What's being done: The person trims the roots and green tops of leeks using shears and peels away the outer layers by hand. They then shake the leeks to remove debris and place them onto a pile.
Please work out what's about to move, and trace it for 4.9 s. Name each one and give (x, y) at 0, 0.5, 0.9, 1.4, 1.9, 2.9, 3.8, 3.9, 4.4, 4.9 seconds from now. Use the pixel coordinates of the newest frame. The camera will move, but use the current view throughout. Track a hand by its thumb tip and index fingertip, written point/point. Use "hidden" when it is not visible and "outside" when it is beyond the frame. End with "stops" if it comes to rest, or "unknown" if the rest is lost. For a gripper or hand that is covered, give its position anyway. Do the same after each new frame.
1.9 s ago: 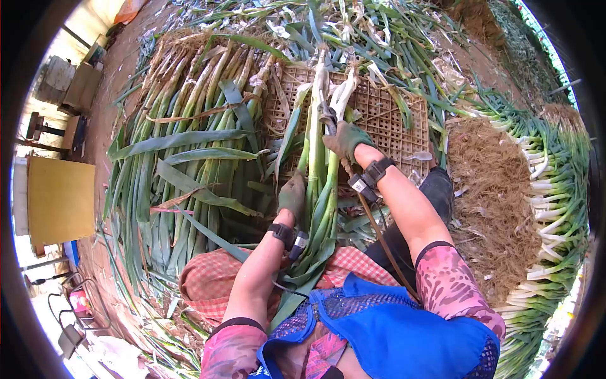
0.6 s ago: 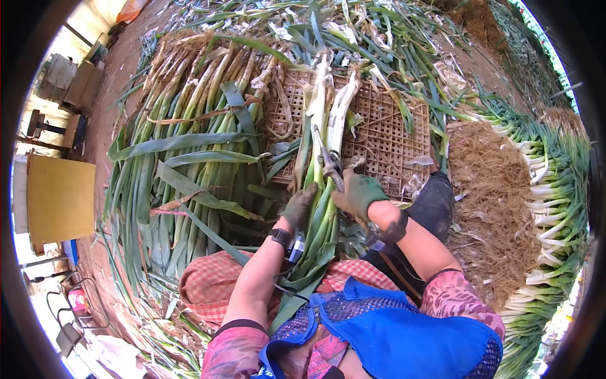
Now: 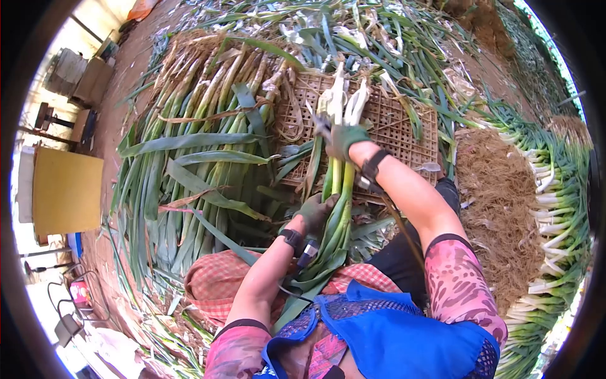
metal air nozzle tool with hose: (322, 127) (348, 154) (330, 175) (317, 179) (317, 168) (315, 134) (343, 127) (366, 130) (327, 175) (319, 196)
slender leek: (262, 109) (261, 125) (260, 129) (297, 147) (299, 148) (309, 160) (332, 160) (342, 159) (323, 166) (323, 166)
thick leafy leek: hidden hidden hidden hidden (257, 133) (257, 133) (257, 133) (257, 133) (257, 134) (292, 154)
left hand: (339, 195)/(338, 199) (256, 162)/(247, 157) (258, 168)/(236, 156) (299, 178)/(279, 163) (303, 163)/(286, 150) (310, 196)/(314, 188) (332, 217)/(334, 212) (317, 197)/(314, 186) (260, 157)/(244, 145) (288, 164)/(289, 173)
right hand: (332, 144)/(339, 135) (351, 178)/(365, 167) (331, 202)/(342, 196) (315, 200)/(327, 193) (318, 190)/(330, 182) (316, 152)/(326, 153) (344, 141)/(355, 143) (363, 148)/(377, 145) (323, 196)/(334, 198) (317, 220)/(332, 212)

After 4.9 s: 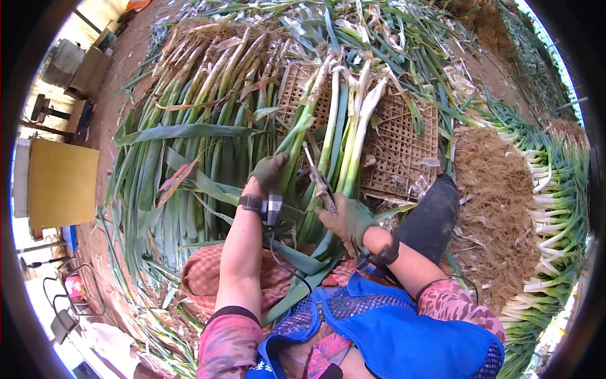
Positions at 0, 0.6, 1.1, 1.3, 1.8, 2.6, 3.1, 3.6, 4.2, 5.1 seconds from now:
metal air nozzle tool with hose: (321, 187) (328, 150) (334, 110) (330, 104) (330, 103) (358, 149) (360, 149) (324, 172) (318, 172) (326, 117)
leek with thick white stem: (353, 169) (353, 169) (353, 169) (353, 169) (353, 169) (399, 162) (399, 171) stops
long leek: (345, 161) (345, 161) (345, 161) (345, 161) (345, 161) (395, 151) (398, 154) (402, 158) stops
slender leek: (324, 159) (324, 159) (324, 159) (324, 159) (324, 159) (375, 147) (393, 151) stops
thick leafy leek: (294, 144) (307, 149) (310, 148) (313, 149) (312, 149) (366, 142) (378, 146) stops
pair of leeks: hidden hidden hidden hidden (264, 113) (260, 122) (336, 134) (296, 137) (292, 146) (308, 145)
left hand: (289, 154)/(289, 163) (285, 151)/(297, 169) (293, 189)/(299, 172) (311, 186)/(304, 184) (311, 186)/(305, 185) (266, 148)/(254, 142) (339, 155)/(326, 153) (293, 155)/(295, 154) (292, 174)/(282, 173) (319, 183)/(319, 178)
right hand: (319, 212)/(333, 203) (323, 171)/(338, 173) (326, 126)/(340, 129) (328, 119)/(342, 121) (323, 123)/(337, 126) (356, 172)/(370, 170) (352, 163)/(360, 169) (321, 194)/(336, 193) (316, 193)/(331, 185) (320, 129)/(334, 132)

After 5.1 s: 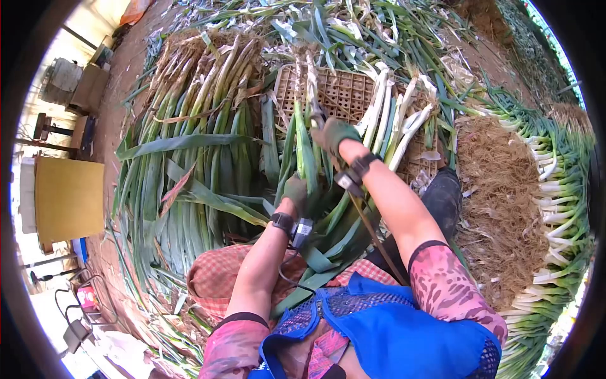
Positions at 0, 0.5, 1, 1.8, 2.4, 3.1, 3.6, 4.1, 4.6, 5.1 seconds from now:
metal air nozzle tool with hose: (318, 118) (328, 145) (315, 84) (345, 165) (333, 166) (342, 170) (349, 96) (343, 103) (383, 134) (328, 162)
leek with thick white stem: (391, 168) (391, 168) (391, 168) (391, 168) (391, 168) (391, 168) (391, 168) (391, 168) (415, 145) (400, 178)
pair of leeks: (304, 147) (304, 147) (301, 144) (331, 144) (329, 145) (331, 146) (335, 149) (334, 148) (368, 148) (359, 145)
thin leek: hidden hidden hidden hidden hidden hidden hidden (236, 111) (236, 111) (222, 122)
left hand: (317, 185)/(318, 180) (304, 170)/(314, 171) (301, 167)/(318, 170) (319, 181)/(311, 169) (311, 169)/(323, 174) (330, 184)/(332, 177) (332, 194)/(328, 184) (315, 174)/(306, 172) (340, 180)/(332, 166) (221, 143)/(208, 135)
right hand: (313, 131)/(328, 133) (326, 158)/(338, 157) (310, 94)/(323, 106) (343, 183)/(355, 183) (330, 185)/(345, 183) (334, 183)/(349, 186) (340, 105)/(351, 121) (336, 116)/(350, 124) (378, 149)/(393, 149) (327, 181)/(342, 178)

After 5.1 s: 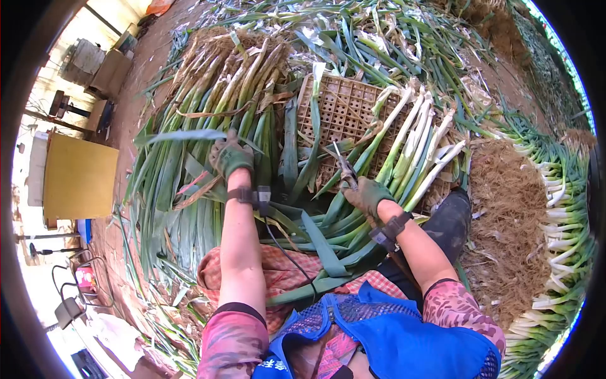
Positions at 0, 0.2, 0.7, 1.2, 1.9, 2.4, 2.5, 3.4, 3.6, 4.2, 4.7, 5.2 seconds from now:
metal air nozzle tool with hose: (347, 172) (347, 173) (351, 171) (343, 193) (346, 154) (353, 141) (356, 144) (383, 155) (397, 162) (362, 171) (349, 166) (366, 149)
pair of leeks: (381, 161) (381, 161) (381, 161) (381, 161) (381, 161) (381, 161) (381, 161) (381, 161) (396, 156) (388, 154) stops
thin leek: (246, 123) (250, 127) (267, 112) (322, 153) (322, 160) (326, 154) (327, 154) (376, 166) (382, 162) (382, 149) stops
large thick leek: hidden hidden hidden (268, 143) (268, 143) (268, 143) (268, 143) (268, 143) (268, 143) (315, 146) (317, 158) (326, 161)
left hand: (244, 143)/(231, 134) (261, 157)/(244, 149) (273, 136)/(261, 120) (318, 174)/(311, 167) (308, 167)/(304, 173) (315, 167)/(308, 170) (318, 169)/(310, 171) (371, 185)/(366, 188) (335, 149)/(328, 144) (314, 161)/(309, 155) (318, 168)/(310, 157) (323, 172)/(314, 163)
right hand: (345, 191)/(358, 189) (344, 190)/(358, 188) (347, 187)/(358, 190) (341, 213)/(352, 210) (338, 169)/(350, 176) (344, 155)/(357, 161) (347, 156)/(360, 164) (377, 173)/(393, 169) (391, 180)/(406, 179) (354, 190)/(360, 192) (340, 181)/(352, 190) (357, 157)/(358, 172)

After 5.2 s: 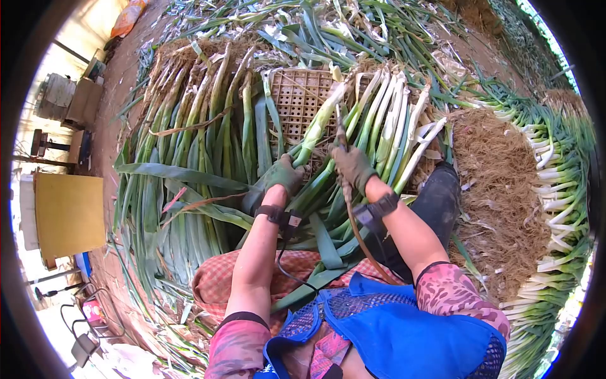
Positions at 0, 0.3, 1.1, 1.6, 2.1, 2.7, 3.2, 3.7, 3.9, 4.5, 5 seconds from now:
metal air nozzle tool with hose: (341, 137) (332, 180) (341, 135) (339, 155) (357, 105) (337, 127) (364, 135) (335, 161) (333, 163) (319, 167) (322, 170)
large thick leek: (302, 156) (304, 148) (307, 146) (306, 148) (317, 159) (314, 159) (344, 158) (341, 151) stops
short-stemmed leek: (248, 142) (248, 142) (248, 142) (248, 142) (248, 142) (248, 142) (248, 142) (252, 131) (252, 137) (254, 137) (252, 123)
left hand: (301, 168)/(291, 160) (303, 158)/(296, 145) (308, 161)/(299, 151) (307, 162)/(298, 151) (314, 176)/(307, 167) (312, 193)/(301, 195) (291, 149)/(284, 149) (261, 141)/(252, 139) (261, 146)/(247, 146) (264, 145)/(255, 149) (264, 139)/(254, 144)
right hand: (332, 147)/(336, 162) (326, 198)/(334, 210) (333, 146)/(340, 163) (331, 170)/(340, 185) (349, 116)/(357, 131) (337, 144)/(351, 150) (360, 153)/(375, 155) (332, 184)/(346, 182) (332, 185)/(345, 184) (321, 186)/(339, 166) (323, 185)/(333, 159)

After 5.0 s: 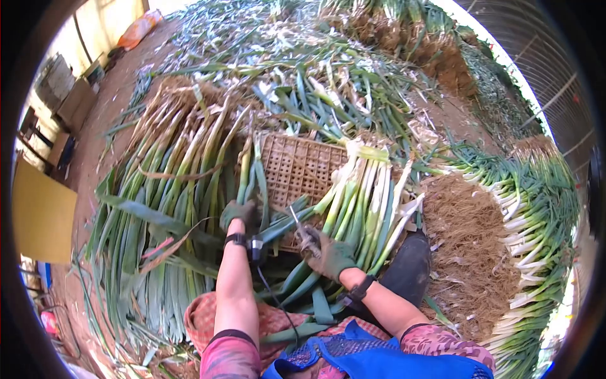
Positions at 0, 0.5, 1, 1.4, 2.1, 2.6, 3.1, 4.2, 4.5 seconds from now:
metal air nozzle tool with hose: (307, 239) (327, 223) (301, 237) (300, 246) (287, 167) (298, 168) (308, 245) (327, 213) (320, 235)
short-stemmed leek: (243, 185) (254, 177) (271, 211) (277, 212) (280, 215) (289, 217) (280, 219) (313, 230) (304, 224)
long slim leek: (218, 169) (218, 169) (218, 169) (218, 169) (218, 169) (218, 169) (218, 169) (222, 194) (238, 196)
left hand: (252, 203)/(240, 205) (261, 197)/(264, 204) (284, 247)/(268, 222) (288, 236)/(281, 224) (287, 244)/(274, 227) (289, 244)/(293, 245) (283, 238)/(288, 240) (229, 218)/(217, 211) (241, 211)/(235, 207)
right hand: (307, 253)/(318, 229) (321, 243)/(321, 245) (300, 262)/(306, 251) (303, 265)/(310, 260) (282, 182)/(289, 191) (291, 179)/(301, 184) (309, 260)/(316, 260) (325, 232)/(336, 223) (315, 251)/(322, 248)

